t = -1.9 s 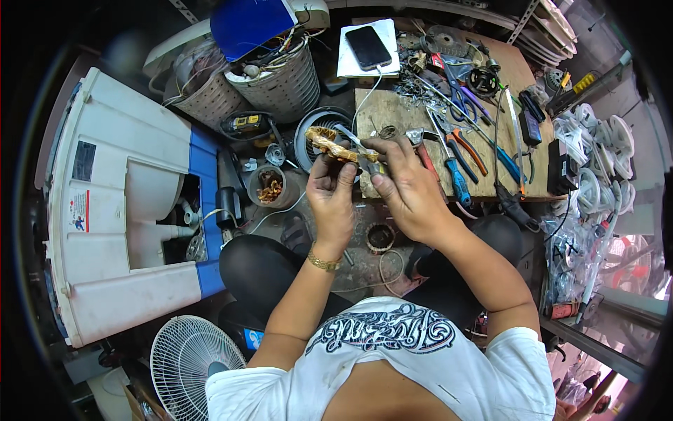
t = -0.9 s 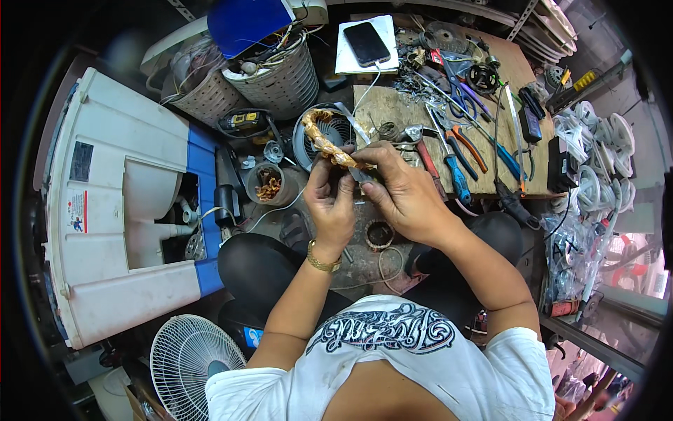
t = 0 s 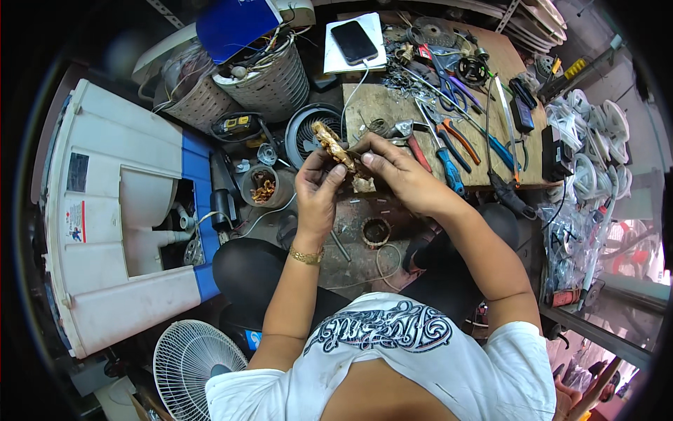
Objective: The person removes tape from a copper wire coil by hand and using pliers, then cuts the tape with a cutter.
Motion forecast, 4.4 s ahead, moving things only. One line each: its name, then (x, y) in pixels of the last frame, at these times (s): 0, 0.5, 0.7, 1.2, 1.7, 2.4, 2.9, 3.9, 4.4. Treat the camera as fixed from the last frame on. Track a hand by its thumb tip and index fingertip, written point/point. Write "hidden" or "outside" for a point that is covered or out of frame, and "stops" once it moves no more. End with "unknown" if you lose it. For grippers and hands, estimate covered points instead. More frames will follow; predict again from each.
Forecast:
copper wire coil: (334, 147) (323, 147) (314, 148) (303, 170) (337, 155) (354, 183) (354, 211) (373, 239) (352, 226)
yellow and black utility cutter: (363, 166) (361, 166) (356, 171) (353, 160) (379, 156) (391, 183) (401, 185) (423, 242) (270, 170)
left hand: (343, 167)/(342, 147) (337, 160)/(327, 142) (336, 164)/(324, 147) (344, 172)/(331, 159) (318, 157)/(330, 150) (336, 167)/(353, 175) (353, 212)/(354, 196) (396, 252)/(383, 225) (352, 220)/(355, 211)
right hand: (364, 157)/(353, 159) (363, 172)/(356, 143) (355, 177)/(349, 143) (349, 170)/(347, 143) (358, 173)/(365, 150) (374, 208)/(370, 181) (377, 209)/(372, 200) (403, 254)/(403, 247) (270, 180)/(279, 169)

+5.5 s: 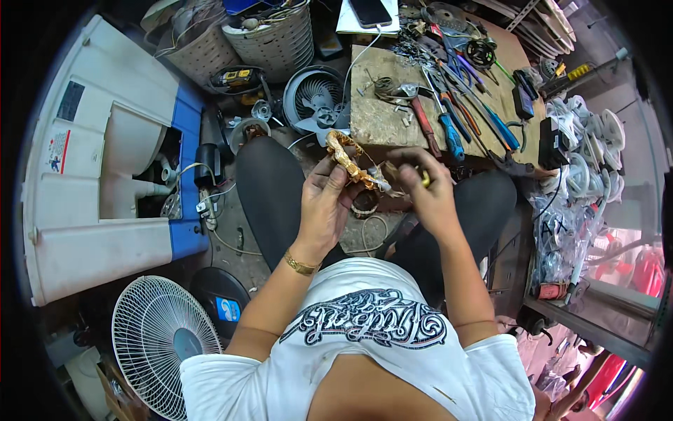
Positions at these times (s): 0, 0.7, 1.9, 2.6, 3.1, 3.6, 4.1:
copper wire coil: (352, 162) (328, 170) (336, 169) (329, 163) (329, 161) (354, 171) (357, 175)
yellow and black utility cutter: (423, 176) (357, 208) (369, 216) (363, 207) (361, 206) (390, 209) (406, 207)
left hand: (339, 169)/(349, 152) (335, 193)/(339, 171) (333, 181)/(333, 160) (347, 196)/(329, 165) (346, 196)/(322, 161) (354, 199)/(343, 157) (358, 192)/(351, 158)
right hand: (392, 174)/(400, 153) (351, 213)/(356, 184) (367, 191)/(357, 196) (355, 211)/(361, 186) (355, 209)/(356, 184) (384, 218)/(383, 195) (396, 209)/(386, 183)

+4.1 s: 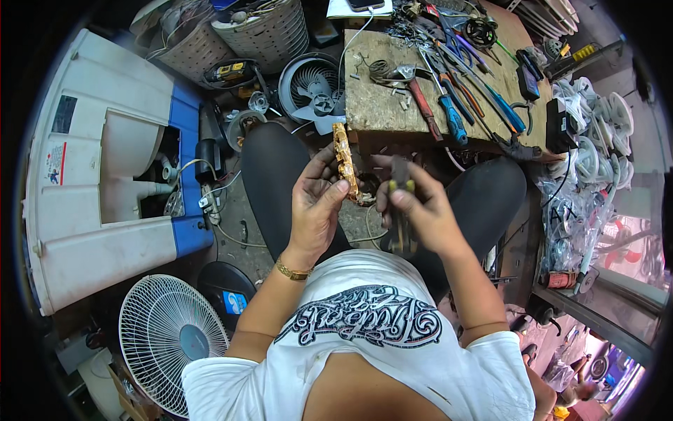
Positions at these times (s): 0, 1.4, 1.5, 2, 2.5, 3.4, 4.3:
copper wire coil: (347, 163) (328, 152) (322, 150) (354, 165) (352, 155) (332, 157) (334, 155)
yellow and black utility cutter: (401, 195) (359, 190) (363, 192) (386, 188) (400, 179) (361, 188) (360, 192)
left hand: (347, 181)/(341, 145) (352, 182)/(330, 153) (351, 179)/(325, 153) (339, 169)/(351, 158) (349, 171)/(345, 151) (339, 166)/(326, 153) (343, 166)/(327, 152)
right hand: (389, 197)/(379, 169) (361, 180)/(357, 162) (363, 173)/(352, 161) (361, 194)/(373, 179) (379, 178)/(381, 183) (357, 193)/(363, 172) (354, 190)/(359, 181)

